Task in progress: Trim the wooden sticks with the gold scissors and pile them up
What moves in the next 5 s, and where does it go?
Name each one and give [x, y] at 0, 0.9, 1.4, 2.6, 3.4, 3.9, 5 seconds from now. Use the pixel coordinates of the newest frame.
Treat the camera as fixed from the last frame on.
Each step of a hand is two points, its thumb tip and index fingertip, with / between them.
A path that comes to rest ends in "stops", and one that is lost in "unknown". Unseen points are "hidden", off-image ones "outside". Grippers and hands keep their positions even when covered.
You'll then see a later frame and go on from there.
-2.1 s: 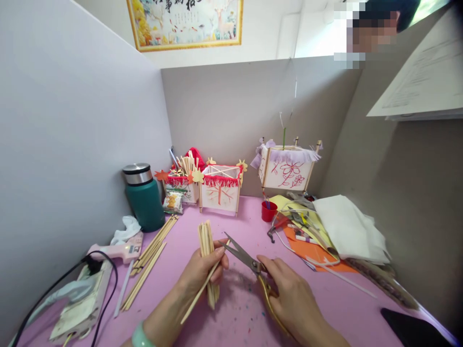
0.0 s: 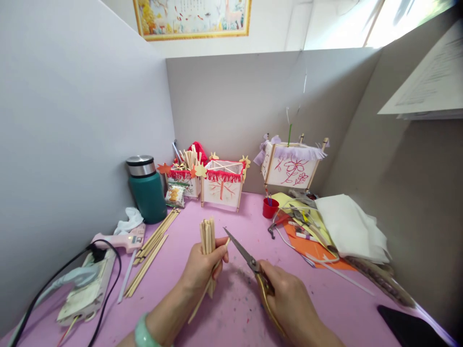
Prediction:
gold-handled scissors: [258, 272] [260, 272] [259, 271] [267, 264] [291, 252] [281, 259] [271, 260]
bundle of wooden sticks: [209, 258] [208, 259] [208, 257] [193, 245] [212, 258] [228, 283] [219, 270]
single wooden stick: [209, 282] [204, 282] [206, 280] [221, 237] [246, 253] [235, 301] [216, 284]
left hand: [230, 245]/[229, 241] [227, 246]/[226, 246] [224, 244]/[224, 240] [204, 232]/[201, 227] [229, 249]/[228, 240] [248, 274]/[257, 277] [237, 254]/[241, 244]
right hand: [264, 278]/[255, 272] [264, 278]/[256, 269] [266, 280]/[254, 262] [260, 272]/[259, 264] [278, 253]/[276, 249] [273, 271]/[267, 262] [277, 267]/[270, 247]

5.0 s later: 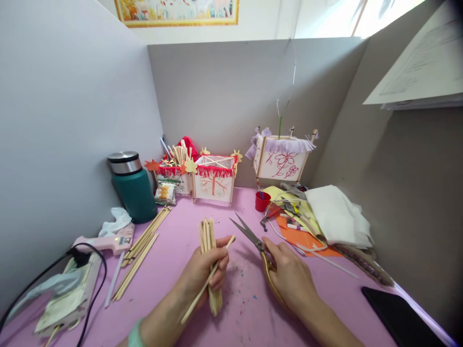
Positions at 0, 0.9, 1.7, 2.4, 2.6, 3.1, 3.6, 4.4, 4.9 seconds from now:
gold-handled scissors: [263, 253] [258, 257] [259, 256] [254, 264] stops
single wooden stick: [208, 280] [208, 283] [208, 285] [207, 286] [206, 290] [208, 287] [210, 282] [206, 288] [207, 285]
left hand: [228, 249]/[233, 239] [226, 242]/[227, 239] [229, 241]/[228, 239] [230, 243]/[228, 246] [229, 241]/[226, 249] [230, 242]/[228, 247] [227, 244]/[228, 236] [227, 239]/[222, 254] [229, 241]/[228, 252]
right hand: [270, 259]/[262, 239] [265, 264]/[257, 240] [267, 263]/[259, 241] [263, 270]/[252, 246] stops

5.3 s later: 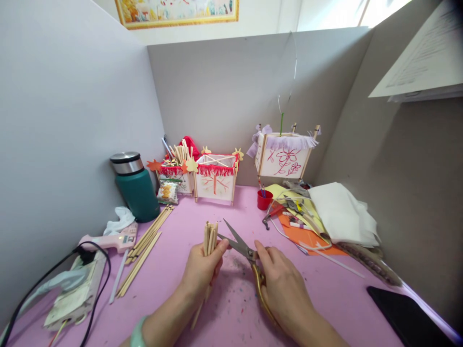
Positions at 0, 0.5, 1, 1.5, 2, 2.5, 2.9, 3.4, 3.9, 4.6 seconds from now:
left hand: [229, 238]/[228, 252] [226, 240]/[228, 238] [228, 238]/[227, 237] [227, 239]/[224, 234] [226, 240]/[226, 236] [226, 237]/[228, 241] [227, 240]/[223, 231] [227, 237]/[226, 236] stops

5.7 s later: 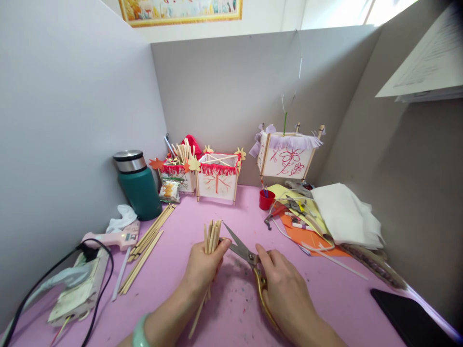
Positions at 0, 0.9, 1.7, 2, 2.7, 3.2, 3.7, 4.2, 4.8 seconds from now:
gold-handled scissors: [256, 265] [255, 265] [257, 262] [257, 259] [268, 253] [293, 239] [273, 251] [259, 256] [257, 263]
bundle of wooden sticks: [210, 260] [208, 260] [208, 260] [206, 259] [204, 258] [203, 258] [221, 281] [207, 265] [209, 266]
single wooden stick: [205, 291] [207, 285] [208, 281] [219, 270] [234, 244] [248, 244] [225, 300] [205, 271] [205, 274]
left hand: [231, 238]/[230, 246] [231, 236]/[227, 252] [227, 242]/[227, 249] [221, 236]/[223, 234] [215, 232]/[219, 230] [218, 236]/[223, 236] [251, 280]/[261, 279] [223, 247]/[229, 236] [226, 242]/[225, 240]
right hand: [266, 272]/[256, 247] [266, 271]/[256, 247] [266, 269]/[255, 256] [262, 265]/[254, 249] [256, 259]/[258, 252] [279, 242]/[278, 235] [264, 265]/[259, 255] [266, 263]/[257, 248] [266, 270]/[255, 249]

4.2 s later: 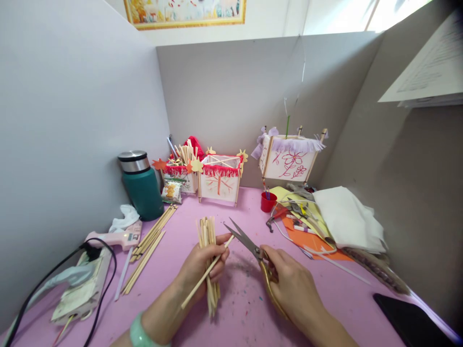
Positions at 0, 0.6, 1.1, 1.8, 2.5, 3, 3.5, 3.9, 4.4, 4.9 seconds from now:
single wooden stick: [208, 272] [208, 276] [207, 274] [206, 276] [207, 276] [207, 277] [207, 277] [206, 277] [207, 282] [208, 277]
left hand: [226, 248]/[231, 237] [229, 244]/[228, 242] [228, 245]/[230, 237] [227, 247]/[231, 238] [229, 246]/[225, 245] [230, 247]/[226, 247] [229, 249]/[233, 239] [229, 247]/[227, 245] [232, 250]/[231, 246] [232, 249]/[234, 241]
right hand: [268, 265]/[260, 251] [269, 272]/[258, 252] [265, 270]/[256, 257] [265, 270]/[260, 267] [266, 270]/[257, 249] [268, 271]/[258, 252] [265, 269]/[261, 269] [266, 272]/[257, 250] [266, 271]/[260, 268] [265, 270]/[262, 272]

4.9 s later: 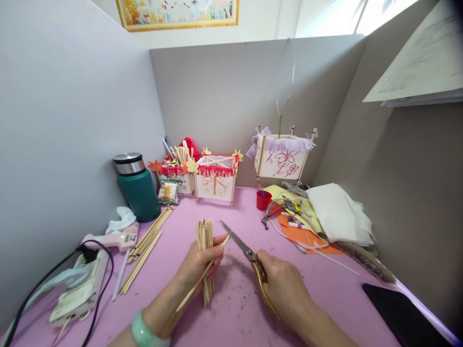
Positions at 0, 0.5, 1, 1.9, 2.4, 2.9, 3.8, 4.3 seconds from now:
bundle of wooden sticks: [207, 262] [207, 265] [206, 264] [207, 267] [155, 231] [150, 240] [204, 259] [205, 262]
left hand: [226, 246]/[228, 239] [221, 243]/[222, 239] [223, 245]/[228, 237] [226, 241]/[221, 242] [162, 240]/[161, 237] [169, 242]/[168, 240] [223, 235]/[224, 229] [226, 238]/[225, 250]
right hand: [259, 265]/[257, 267] [260, 265]/[251, 250] [259, 265]/[256, 267] [254, 252]/[245, 262] [253, 254]/[250, 262] [251, 258]/[248, 266] [260, 262]/[252, 250] [264, 266]/[254, 245]

